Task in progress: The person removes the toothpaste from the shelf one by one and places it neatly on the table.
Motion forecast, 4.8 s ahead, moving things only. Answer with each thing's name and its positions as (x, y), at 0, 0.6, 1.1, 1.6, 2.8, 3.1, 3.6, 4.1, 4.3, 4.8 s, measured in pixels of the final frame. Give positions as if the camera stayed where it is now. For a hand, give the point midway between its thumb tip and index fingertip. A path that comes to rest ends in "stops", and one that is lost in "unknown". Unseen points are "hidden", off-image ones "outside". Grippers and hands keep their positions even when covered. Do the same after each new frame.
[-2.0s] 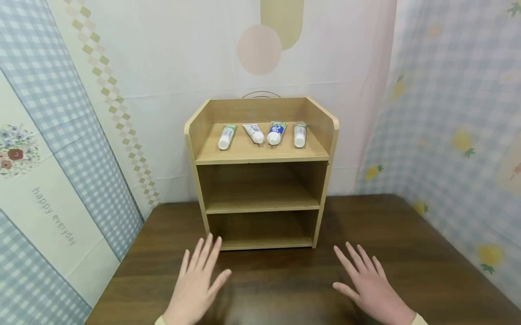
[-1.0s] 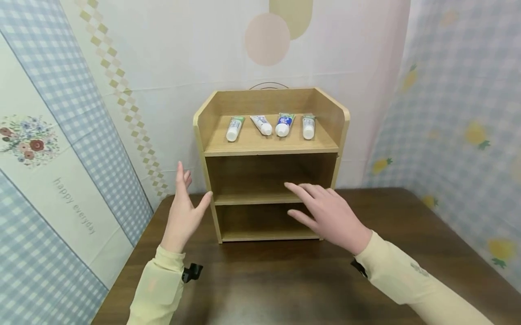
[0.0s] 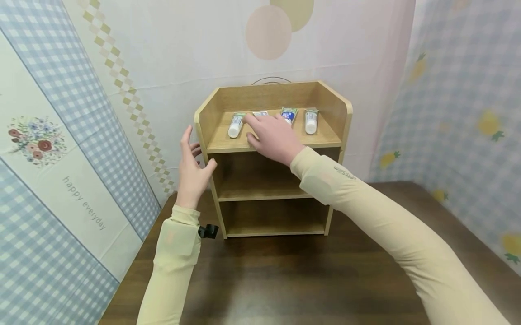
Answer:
white toothpaste tube with green end: (236, 125) (236, 125) (235, 126) (231, 132) (231, 147) (250, 159) (279, 180) (301, 206) (312, 212) (337, 232)
right hand: (248, 129) (238, 127) (230, 132) (230, 142) (240, 154) (259, 165) (291, 189) (312, 212) (322, 218) (351, 238)

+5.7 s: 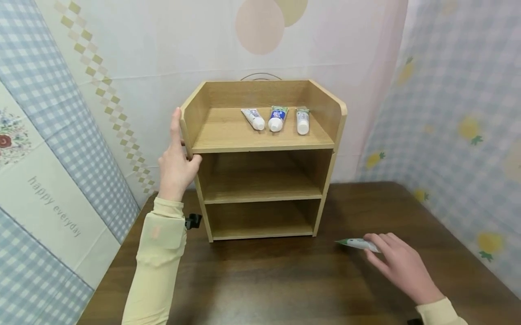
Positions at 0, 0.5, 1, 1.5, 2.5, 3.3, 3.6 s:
white toothpaste tube with green end: (360, 245) (351, 237) (345, 242) (344, 237) (343, 228) stops
right hand: (362, 243) (358, 243) (351, 252) (347, 243) (345, 233) (309, 192) (287, 158)

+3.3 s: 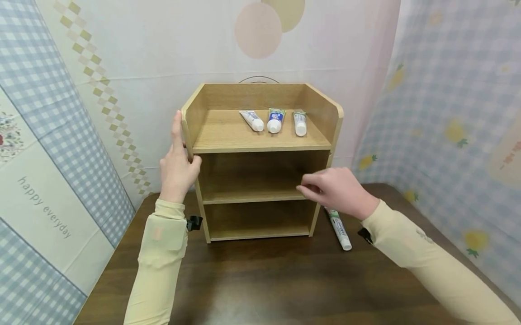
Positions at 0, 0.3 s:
right hand: (307, 191) (287, 158)

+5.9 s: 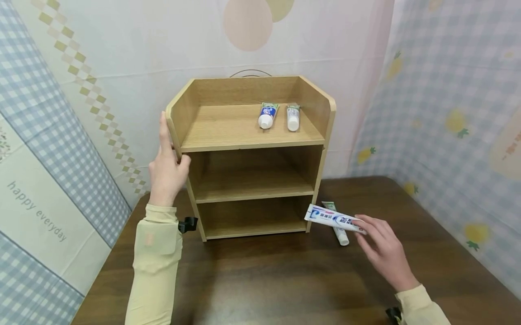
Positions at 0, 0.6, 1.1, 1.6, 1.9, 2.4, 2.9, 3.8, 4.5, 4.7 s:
white toothpaste tube with blue lettering: (335, 219) (359, 212) (371, 234) (364, 229) (360, 226) (358, 218) (358, 215) (364, 226) stops
right hand: (356, 228) (379, 221) (384, 236) (372, 240) (367, 240) (365, 228) (364, 225) (334, 195) (284, 143) (280, 129)

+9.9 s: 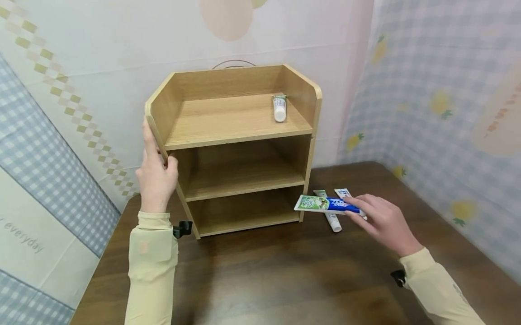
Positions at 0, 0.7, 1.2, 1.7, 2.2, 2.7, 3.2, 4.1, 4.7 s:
blue and green toothpaste tube: (328, 205) (369, 195) (382, 206) (373, 204) (368, 199) stops
right hand: (347, 208) (386, 196) (394, 206) (382, 210) (376, 211) (378, 213) (376, 212) (362, 186) (323, 148)

